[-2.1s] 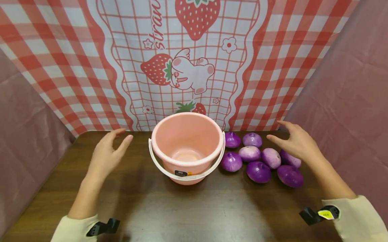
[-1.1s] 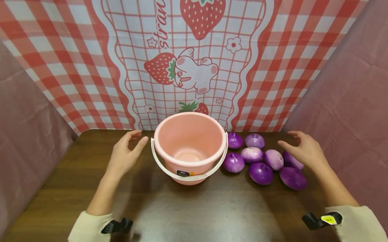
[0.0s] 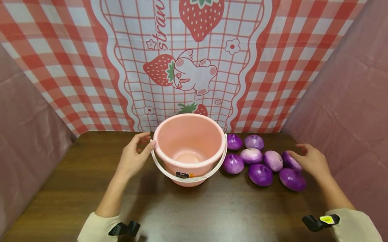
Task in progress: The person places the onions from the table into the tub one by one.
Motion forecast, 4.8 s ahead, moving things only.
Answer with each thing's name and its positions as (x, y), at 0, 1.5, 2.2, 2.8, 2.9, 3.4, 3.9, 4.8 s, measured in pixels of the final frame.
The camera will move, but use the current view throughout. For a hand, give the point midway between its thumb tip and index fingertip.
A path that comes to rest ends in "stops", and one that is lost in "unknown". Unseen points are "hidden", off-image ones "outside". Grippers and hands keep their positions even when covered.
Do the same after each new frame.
purple and white onion: (292, 160) (292, 160) (292, 160) (292, 159) (293, 160) (294, 160) (296, 158) (297, 150)
right hand: (294, 148) (297, 156) (295, 157) (294, 156) (294, 156) (296, 156) (298, 155) (299, 146)

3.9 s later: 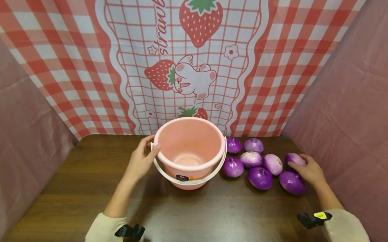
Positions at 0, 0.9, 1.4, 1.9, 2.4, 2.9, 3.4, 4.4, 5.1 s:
purple and white onion: (295, 161) (296, 153) (294, 149) (290, 146) (286, 143) (282, 141) (280, 139) (276, 136) (272, 134)
right hand: (297, 158) (299, 149) (297, 145) (293, 141) (289, 139) (285, 136) (282, 135) (279, 132) (275, 130)

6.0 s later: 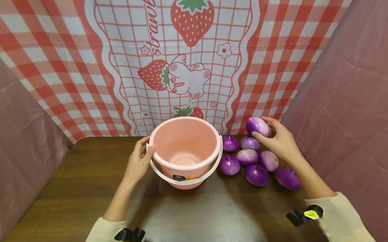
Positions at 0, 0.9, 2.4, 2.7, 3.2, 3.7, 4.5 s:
purple and white onion: (258, 128) (249, 125) (237, 122) (233, 122) (228, 122) (222, 123) (213, 124)
right hand: (261, 125) (251, 122) (238, 119) (235, 119) (229, 120) (223, 121) (215, 122)

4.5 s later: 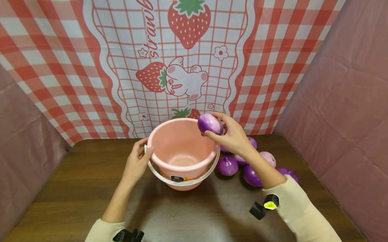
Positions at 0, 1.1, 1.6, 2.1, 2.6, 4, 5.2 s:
purple and white onion: (210, 125) (200, 129) (194, 131) (190, 132) (188, 133) (184, 134) (182, 137)
right hand: (212, 122) (202, 126) (196, 129) (192, 130) (189, 130) (183, 131) (183, 135)

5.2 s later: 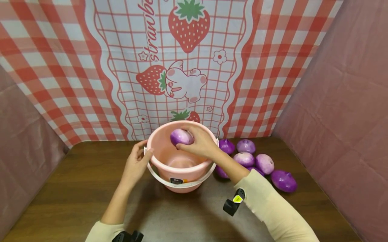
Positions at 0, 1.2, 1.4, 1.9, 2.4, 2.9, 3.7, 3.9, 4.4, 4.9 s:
purple and white onion: (182, 138) (177, 168) stops
right hand: (182, 137) (185, 135) (188, 134) (197, 129) (206, 128) (217, 128) (238, 130) (245, 131) (260, 137) (267, 144)

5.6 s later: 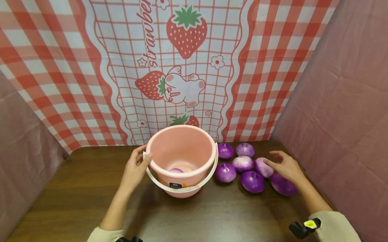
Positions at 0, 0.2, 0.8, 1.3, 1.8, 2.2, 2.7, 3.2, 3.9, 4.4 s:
pale purple onion: (264, 167) (264, 167) (264, 167) (264, 167) (263, 167) (263, 168) (263, 168) (265, 166) (267, 161) (269, 158)
right hand: (270, 155) (270, 157) (269, 159) (267, 160) (264, 161) (263, 161) (263, 162) (265, 161) (268, 155) (268, 151)

